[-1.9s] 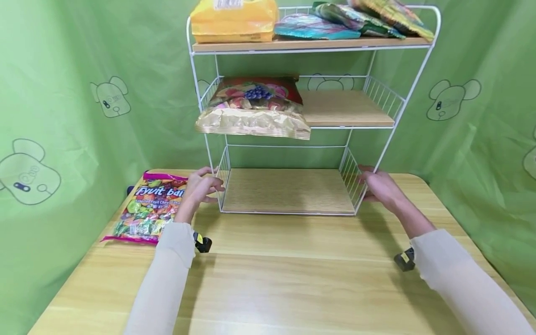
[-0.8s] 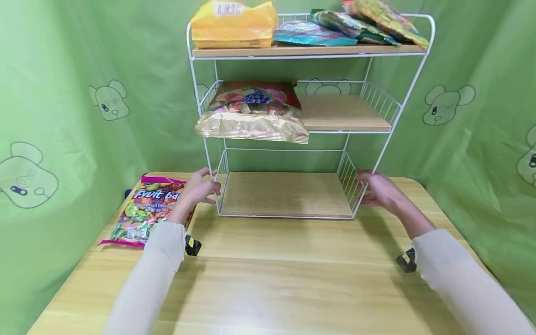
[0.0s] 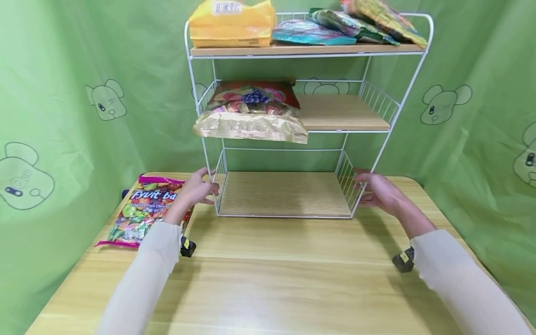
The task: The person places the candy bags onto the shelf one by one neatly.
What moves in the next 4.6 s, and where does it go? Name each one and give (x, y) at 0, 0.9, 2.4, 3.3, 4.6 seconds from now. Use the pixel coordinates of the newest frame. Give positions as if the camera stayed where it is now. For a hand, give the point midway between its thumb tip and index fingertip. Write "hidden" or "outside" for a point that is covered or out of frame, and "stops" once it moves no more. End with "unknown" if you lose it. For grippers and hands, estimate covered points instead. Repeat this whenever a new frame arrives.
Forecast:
pink fruit candy bag: (147, 213) (159, 215) (179, 223) stops
left hand: (231, 180) (185, 195) (205, 203) (168, 197) (178, 212)

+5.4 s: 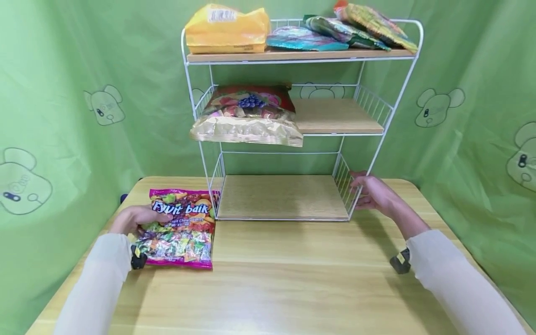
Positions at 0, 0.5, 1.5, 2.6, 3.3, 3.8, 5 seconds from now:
pink fruit candy bag: (177, 229) (177, 228) (172, 224) (157, 222) (175, 229) (219, 213) (254, 190)
left hand: (177, 213) (179, 214) (174, 200) (174, 195) (195, 206) (234, 189) (250, 170)

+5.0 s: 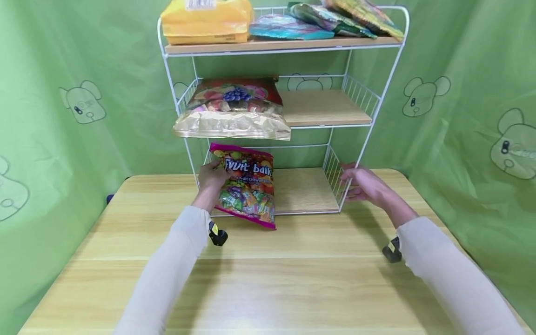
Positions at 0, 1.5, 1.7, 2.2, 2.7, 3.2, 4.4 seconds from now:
left hand: (240, 166) (275, 196) (274, 196) (276, 197) (274, 192) unknown

